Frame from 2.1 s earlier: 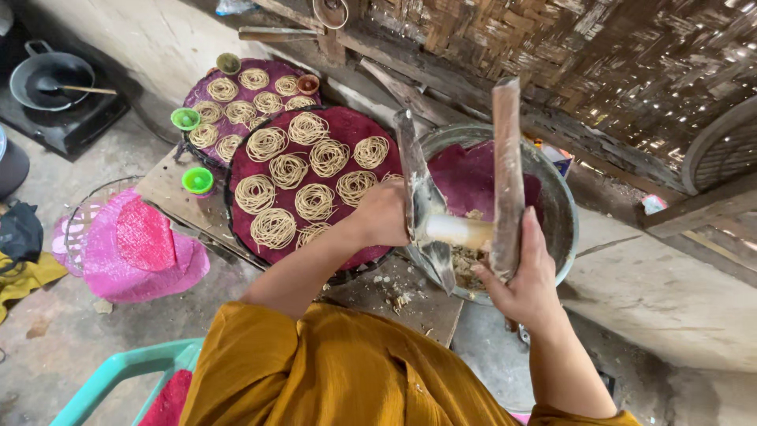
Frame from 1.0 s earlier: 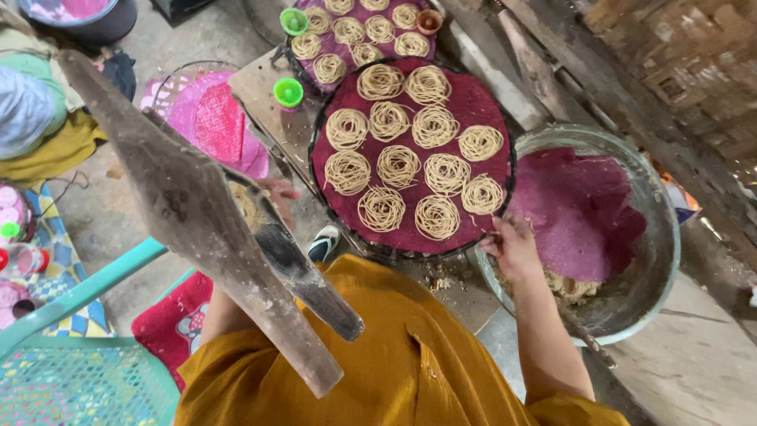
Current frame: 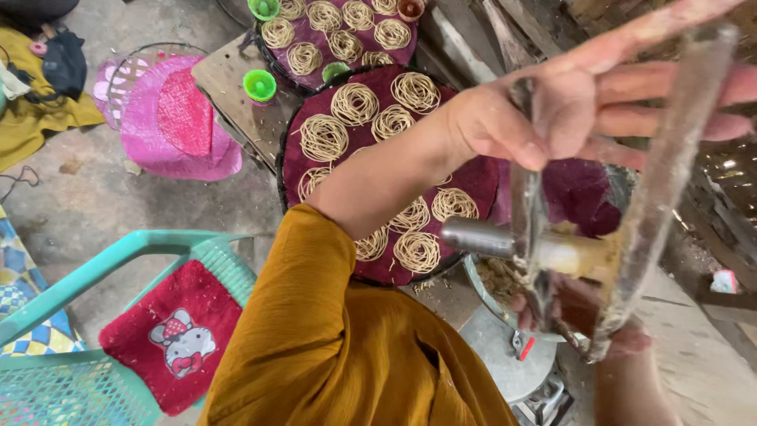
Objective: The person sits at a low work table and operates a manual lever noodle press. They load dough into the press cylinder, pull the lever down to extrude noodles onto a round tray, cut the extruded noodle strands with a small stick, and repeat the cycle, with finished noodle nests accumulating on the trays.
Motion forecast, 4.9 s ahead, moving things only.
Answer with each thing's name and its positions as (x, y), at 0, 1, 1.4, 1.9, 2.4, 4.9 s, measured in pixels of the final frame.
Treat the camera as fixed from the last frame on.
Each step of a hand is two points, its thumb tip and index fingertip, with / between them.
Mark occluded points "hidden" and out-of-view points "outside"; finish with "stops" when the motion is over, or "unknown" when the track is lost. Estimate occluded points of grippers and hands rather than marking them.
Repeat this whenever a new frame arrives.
wooden press handle with white plunger: (639, 231) (564, 148) (564, 158) (549, 182) (536, 184) hidden
dark press handle with metal cylinder: (526, 237) (521, 155) (515, 153) (509, 172) (496, 165) hidden
round red mesh mat: (184, 112) (184, 112) (184, 112) (184, 112) (184, 112) (168, 88)
left hand: (537, 151)/(664, 22) outside/(520, 24) outside/(514, 24) (473, 20)/(535, 46) (498, 153)/(485, 176) (195, 99)/(187, 85)
right hand: (660, 340)/(541, 292) (598, 240)/(576, 227) (587, 249)/(575, 225) (569, 274)/(558, 248) (552, 267)/(544, 243) unknown

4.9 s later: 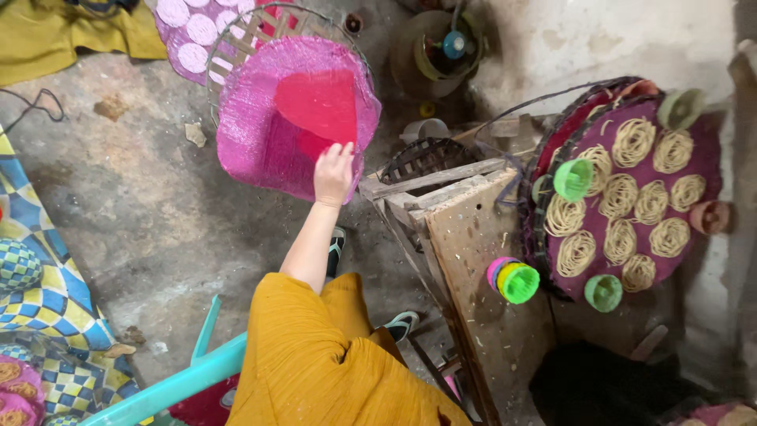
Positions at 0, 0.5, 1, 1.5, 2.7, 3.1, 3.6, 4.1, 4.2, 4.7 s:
round red mesh mat: (317, 110) (480, 70) outside (608, 407) outside stops
left hand: (355, 149)/(354, 132) (491, 174)/(568, 112) outside outside outside outside outside outside outside outside

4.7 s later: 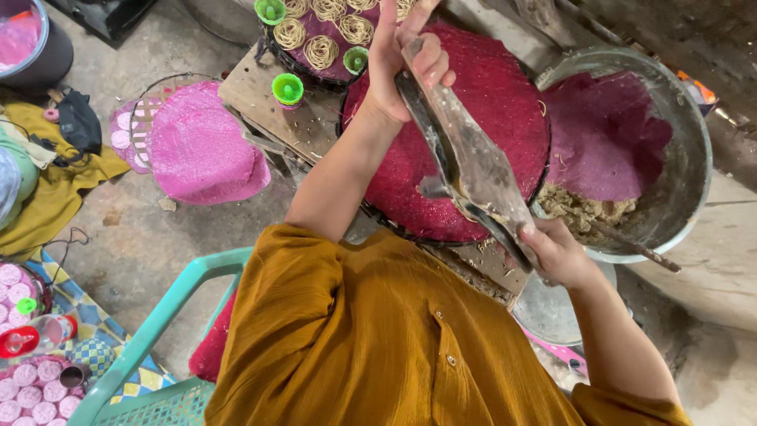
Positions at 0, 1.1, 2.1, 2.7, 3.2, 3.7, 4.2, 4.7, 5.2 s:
wooden press handle with white plunger: (485, 178) (470, 206) (426, 149) (439, 150) (398, 143) (408, 137) (435, 118) (509, 137) (593, 158)
dark press handle with metal cylinder: (453, 183) (431, 192) (397, 159) (405, 153) (369, 152) (384, 154) (407, 136) (479, 148) (555, 179)
left hand: (387, 6)/outside (355, 52)/(418, 36) outside outside outside (353, 141)/(352, 131) (379, 196)/(373, 163) (253, 253)/(325, 200) outside
right hand: (528, 230)/(509, 247) (515, 261)/(508, 243) (492, 183)/(482, 193) (506, 196)/(505, 184) (459, 189)/(456, 180) (461, 188)/(450, 199) (480, 181)/(465, 195) (525, 211)/(500, 212) (584, 258)/(546, 243)

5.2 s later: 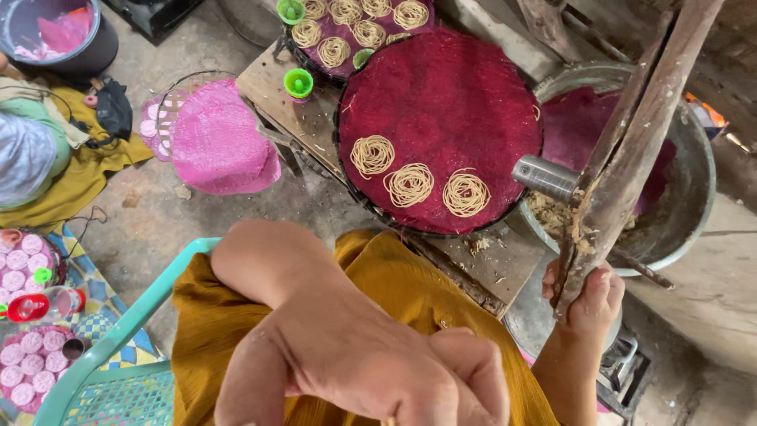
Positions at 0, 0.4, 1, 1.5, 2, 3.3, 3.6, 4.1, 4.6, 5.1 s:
wooden press handle with white plunger: (627, 166) (656, 171) (588, 128) outside outside (617, 155) (607, 164) (603, 175) (594, 183) (577, 206)
dark press handle with metal cylinder: (582, 187) (607, 192) (538, 129) (655, 187) (605, 198) (529, 118) (519, 132) (532, 136) (529, 137) (522, 150)
wooden dough stick: (636, 265) (636, 265) (636, 265) (636, 265) hidden (695, 248) (661, 256) (636, 260) (607, 257) (617, 262)
left hand: (241, 422)/outside outside/(323, 416) (507, 131)/(529, 60) (637, 174)/(653, 158) (581, 189)/(591, 174) (577, 137)/(597, 95) (569, 141)/(586, 103) (584, 135)/(597, 103) (576, 123)/(584, 99) (561, 133)/(569, 112)
right hand: (611, 274)/(568, 256) (633, 280)/(587, 261) (581, 226)/(540, 215) (725, 157)/outside outside (656, 260)/(657, 269) (633, 265)/(630, 268) (608, 266)/(590, 256) (573, 262)/(576, 263) (579, 258)/(573, 249)

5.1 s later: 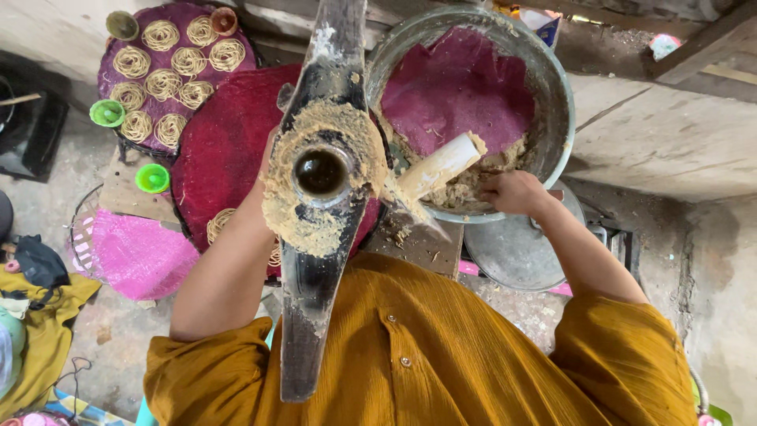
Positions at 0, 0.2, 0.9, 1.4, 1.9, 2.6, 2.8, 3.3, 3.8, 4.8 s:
wooden press handle with white plunger: (396, 193) (382, 209) (429, 177) (446, 169) (431, 167) (455, 161) (453, 158) (440, 163) (438, 157) (448, 168)
dark press handle with metal cylinder: (321, 172) (325, 177) (427, 123) (443, 122) (443, 111) (446, 95) (448, 90) (428, 79) (432, 82) (451, 116)
wooden dough stick: (503, 193) (513, 184) (540, 142) (552, 156) (629, 118) (562, 105) (505, 146) (504, 159) (505, 157) (584, 124)
left hand: (341, 142)/(345, 116) (347, 175)/(348, 134) (428, 137)/(432, 102) (433, 124)/(434, 106) (436, 115)/(434, 99) (438, 100)/(436, 79) (434, 97)/(431, 80) (432, 83)/(425, 72) (435, 88)/(422, 74) (444, 124)/(444, 102)
right hand: (485, 197)/(480, 190) (516, 193)/(511, 185) (568, 157)/(561, 132) (512, 144)/(495, 112) (590, 131)/(612, 96) (557, 119)/(567, 104) (510, 149)/(515, 141) (514, 157)/(528, 145) (506, 163)/(519, 155) (509, 134)/(525, 126)

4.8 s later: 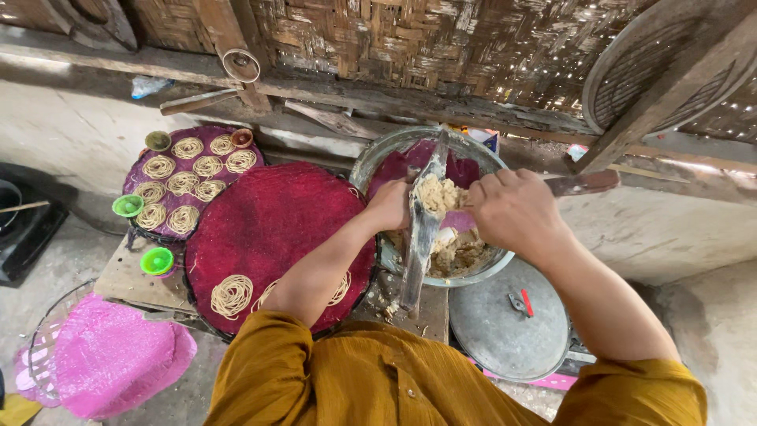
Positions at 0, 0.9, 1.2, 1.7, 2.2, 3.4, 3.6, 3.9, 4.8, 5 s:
wooden press handle with white plunger: (432, 246) (432, 229) (426, 243) (415, 242) (424, 255) (397, 254) (406, 223) (354, 215) (273, 219) (283, 208)
dark press handle with metal cylinder: (429, 204) (410, 179) (408, 178) (408, 180) (411, 189) (290, 244) (302, 267) (316, 256) (258, 301) (266, 262)
wooden dough stick: (526, 191) (500, 208) (478, 229) (477, 234) (474, 221) (499, 265) (499, 265) (499, 265) hidden hidden
left hand: (425, 209)/(423, 194) (412, 186)/(407, 173) (415, 185)/(408, 179) (411, 186)/(405, 180) (435, 195)/(441, 189) (308, 277)/(303, 190) (325, 286)/(323, 239) (320, 272)/(313, 248) (162, 252)/(97, 153) (163, 184)/(156, 133)
right hand: (476, 207)/(487, 200) (489, 212)/(504, 203) (469, 227)/(480, 220) (473, 233)/(480, 229) (469, 223)/(476, 217) (442, 271)/(382, 266) (418, 275)/(410, 209) (373, 289)/(368, 232) (379, 258)/(324, 285) (351, 240)/(321, 245)

